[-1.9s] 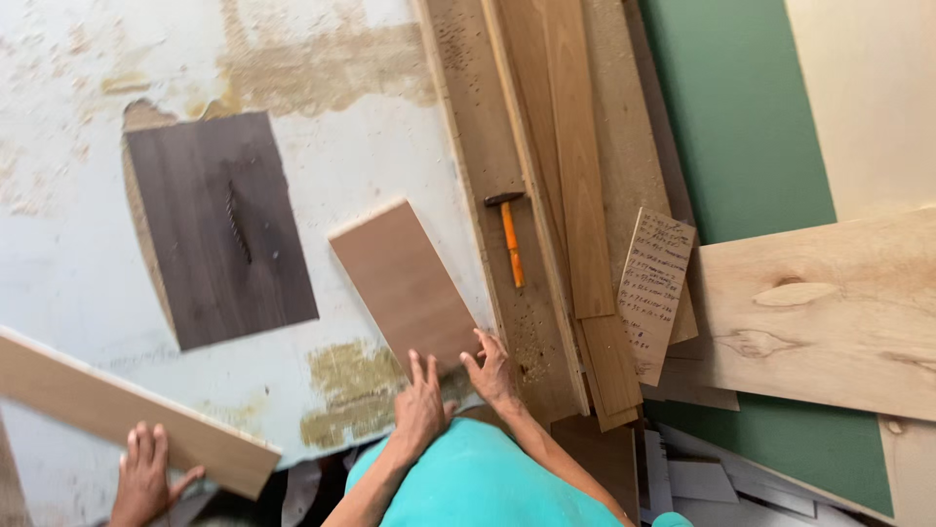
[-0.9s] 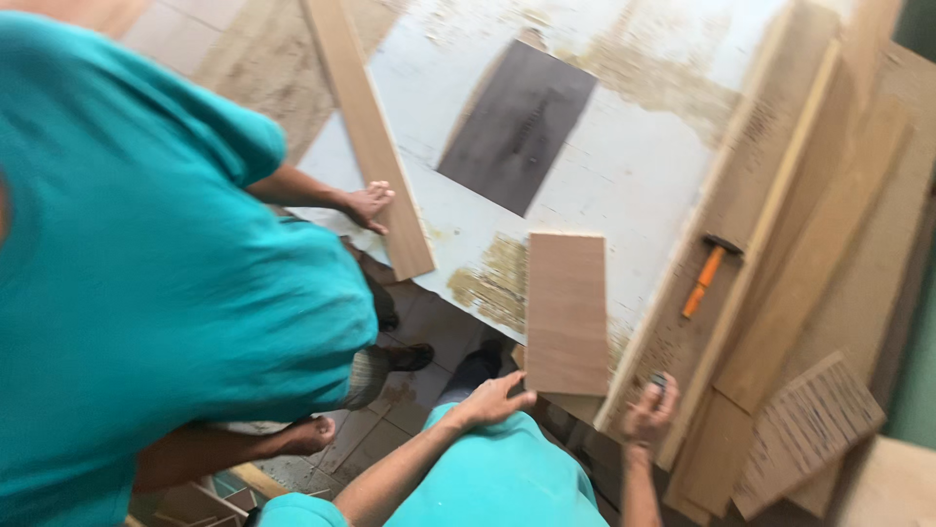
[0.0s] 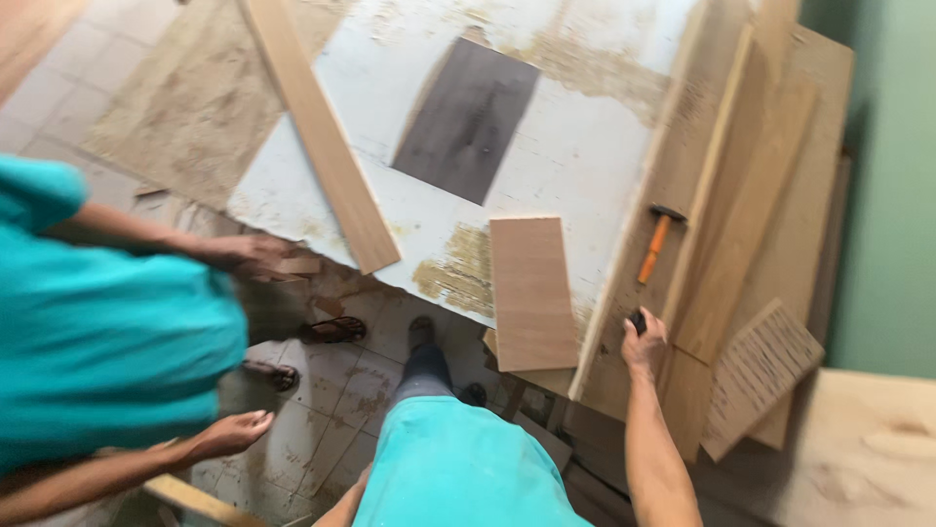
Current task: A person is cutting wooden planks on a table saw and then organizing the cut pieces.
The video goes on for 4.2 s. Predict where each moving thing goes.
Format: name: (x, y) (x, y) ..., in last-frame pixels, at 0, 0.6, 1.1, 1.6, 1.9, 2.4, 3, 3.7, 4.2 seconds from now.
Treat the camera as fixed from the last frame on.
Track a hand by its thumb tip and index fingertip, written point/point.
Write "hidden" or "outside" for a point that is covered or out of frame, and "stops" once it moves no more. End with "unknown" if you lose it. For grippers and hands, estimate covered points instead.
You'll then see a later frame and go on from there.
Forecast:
wide reddish-brown plywood push board: (532, 293) (527, 289) (530, 290) (498, 315) (498, 303) (502, 340) (499, 347) (471, 322) (463, 314)
long light wood-grain plank: (316, 124) (316, 124) (316, 124) (316, 124) (298, 98) (289, 107) (290, 151) (358, 203) (375, 201)
left hand: (386, 455)/(384, 456) (388, 295)/(387, 306) (501, 251)/(505, 226) (412, 317)/(416, 302) (356, 280)/(373, 242) (379, 243)/(407, 218) (312, 256)/(355, 231) (473, 276)/(487, 247) (387, 302)/(378, 272)
right hand: (625, 320)/(641, 304) (532, 343)/(560, 335) (513, 352)/(539, 371) (554, 363)/(577, 369) (565, 357)/(565, 358) (577, 390)/(580, 390) (559, 407)/(559, 408) (502, 362)/(509, 382) (613, 323)/(642, 301)

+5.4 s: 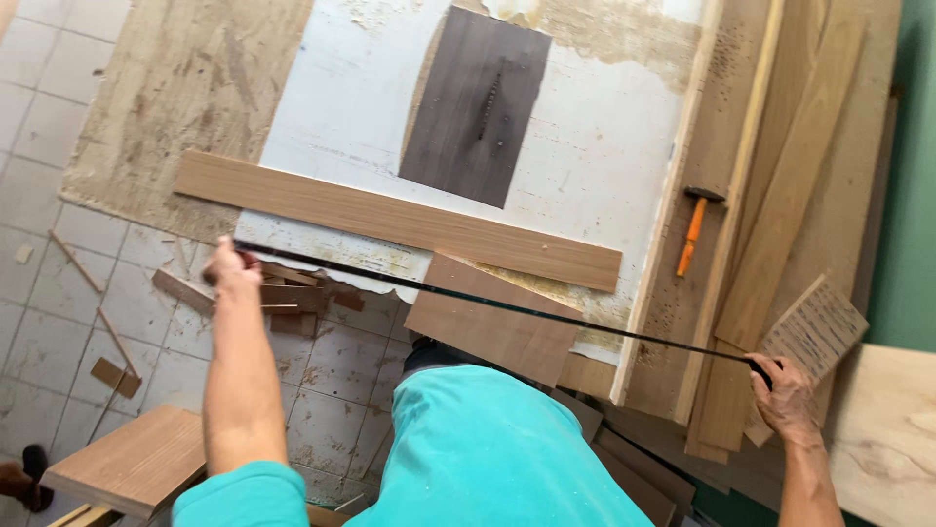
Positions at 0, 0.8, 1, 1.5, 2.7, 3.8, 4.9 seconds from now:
black tape measure: (763, 375) (632, 278) (630, 274) (623, 275) (624, 376) (663, 365) (663, 365)
left hand: (223, 235)/(225, 249) (440, 268)/(409, 245) (443, 271)/(409, 244) (445, 274)/(409, 245) (524, 318)/(523, 308) (585, 370)/(595, 331) unknown
right hand: (749, 372)/(741, 351) (616, 281)/(617, 275) (616, 279)/(617, 271) (611, 278)/(613, 269) (617, 370)/(624, 352) (600, 416)/(593, 404) (632, 377)/(652, 380)

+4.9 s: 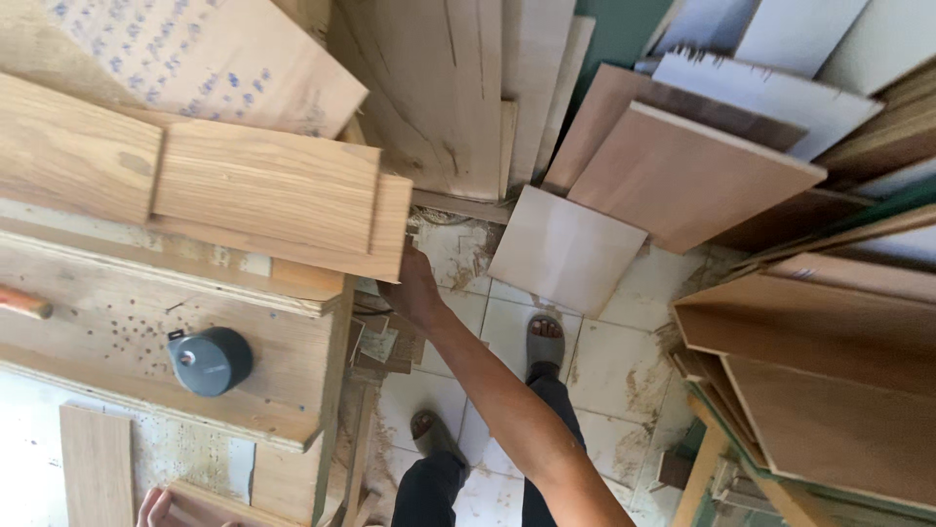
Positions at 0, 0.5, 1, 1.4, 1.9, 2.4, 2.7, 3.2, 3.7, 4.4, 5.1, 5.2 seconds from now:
wide reddish-brown plywood push board: (227, 512) (227, 512) (227, 512) (227, 512) outside outside (277, 514) (267, 520) (254, 513) stops
long light wood-grain plank: (97, 468) (97, 468) (97, 468) (97, 468) (97, 468) (97, 468) outside outside outside outside outside outside
right hand: (369, 275)/(372, 235) (387, 252)/(378, 220) (399, 320)/(406, 288) outside outside outside outside outside outside outside outside outside

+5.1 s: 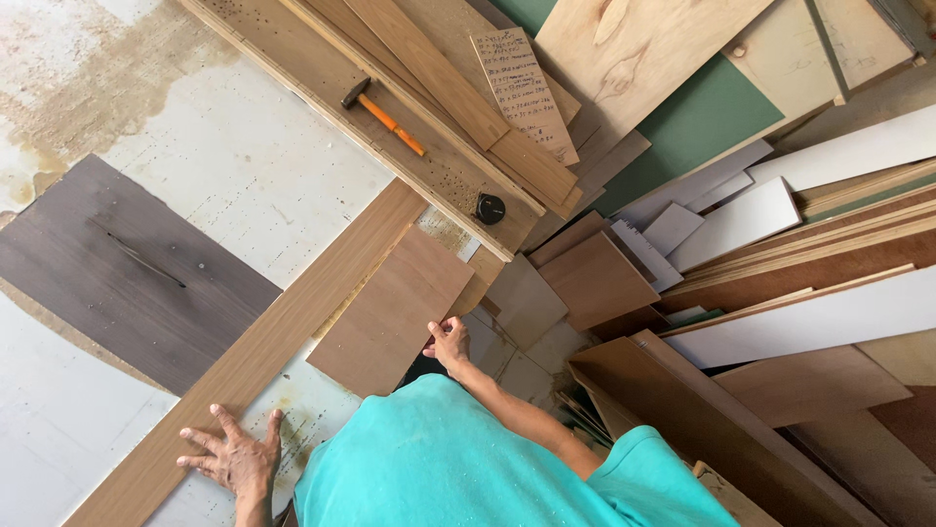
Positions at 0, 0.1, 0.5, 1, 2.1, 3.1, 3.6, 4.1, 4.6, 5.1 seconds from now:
wide reddish-brown plywood push board: (390, 312) (390, 312) (386, 310) (388, 308) (393, 268) (368, 255) (328, 223) (269, 178) (234, 148) (321, 217)
long light wood-grain plank: (246, 362) (248, 363) (249, 352) (236, 367) (226, 366) (191, 374) (145, 338) (17, 401) stops
short light wood-grain plank: hidden hidden hidden hidden hidden hidden hidden (155, 124) (109, 66) outside
left hand: (277, 415)/(210, 411) (278, 415)/(210, 410) (280, 414)/(210, 409) (282, 411)/(217, 401) (353, 277)/(328, 252) (343, 252)/(316, 229) (303, 218)/(275, 194) (242, 169)/(212, 144) (168, 124)/(142, 92) (143, 93)/(146, 65)
right hand: (430, 326)/(437, 332) (431, 326)/(438, 331) (427, 323)/(433, 331) (429, 322)/(432, 327) (425, 284)/(433, 288) (406, 290)/(377, 257) (367, 259)/(338, 224) (311, 216)/(281, 179) (280, 189)/(250, 153) (360, 255)/(341, 223)

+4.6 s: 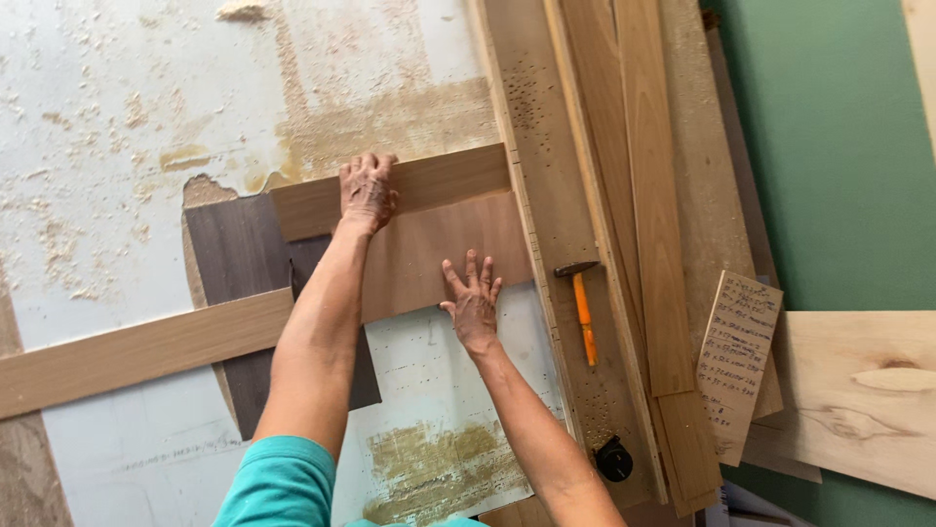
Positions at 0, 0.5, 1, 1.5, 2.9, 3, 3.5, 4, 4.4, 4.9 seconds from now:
wide reddish-brown plywood push board: (436, 256) (458, 386) (458, 477) (448, 493) (462, 500) (464, 499) (477, 497) (481, 478) (482, 464) (475, 438)
long light wood-grain plank: (143, 353) (143, 353) (143, 353) (143, 353) (246, 451) (275, 441) (393, 381) (400, 371) (399, 374) (396, 359)
short light wood-grain plank: (392, 192) (405, 259) outside outside outside stops
left hand: (400, 202)/(401, 167) (401, 260)/(422, 244) outside outside (264, 489)/(267, 454) (293, 478)/(296, 446) (414, 422)/(434, 396) (437, 408)/(443, 380) (453, 413)/(450, 374) (455, 398)/(449, 358)
right hand: (445, 311)/(445, 267) (466, 425)/(472, 387) (475, 496)/(481, 456) (469, 506)/(476, 467) (477, 515)/(477, 485) (476, 515)/(476, 486) (479, 514)/(479, 487) (487, 495)/(485, 468) (493, 478)/(491, 447) (492, 463)/(489, 431)

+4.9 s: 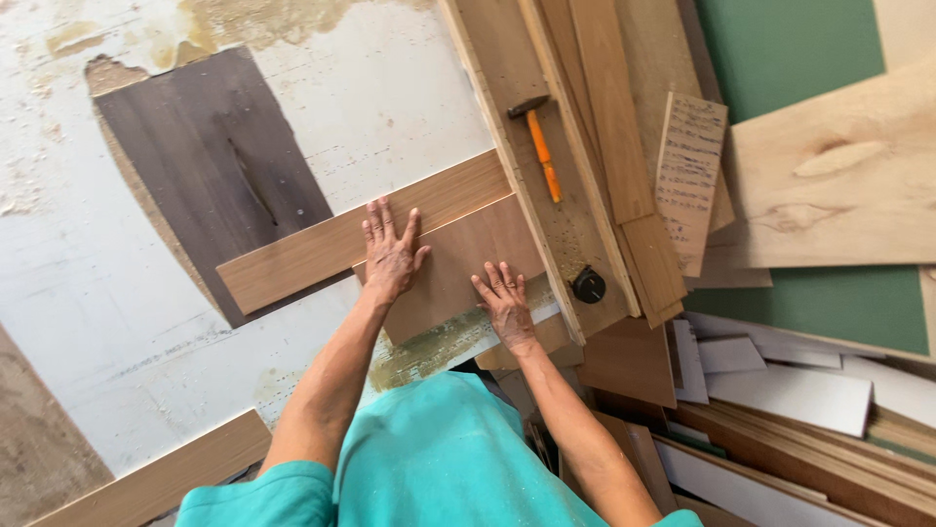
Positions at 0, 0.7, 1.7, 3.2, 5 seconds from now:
wide reddish-brown plywood push board: (453, 268) (423, 198) (395, 151) (446, 266) (446, 266)
long light wood-grain plank: (366, 231) (365, 139) outside (144, 488) (553, 420)
short light wood-grain plank: (173, 476) (173, 476) (173, 476) (146, 508) (550, 419)
left hand: (431, 255)/(418, 219) (406, 175)/(388, 133) outside (198, 494)/(192, 507) (282, 460)/(284, 446)
right hand: (477, 309)/(469, 280) (446, 239)/(439, 206) (429, 197)/(422, 159) (351, 442)/(330, 404) (519, 475)/(519, 462)

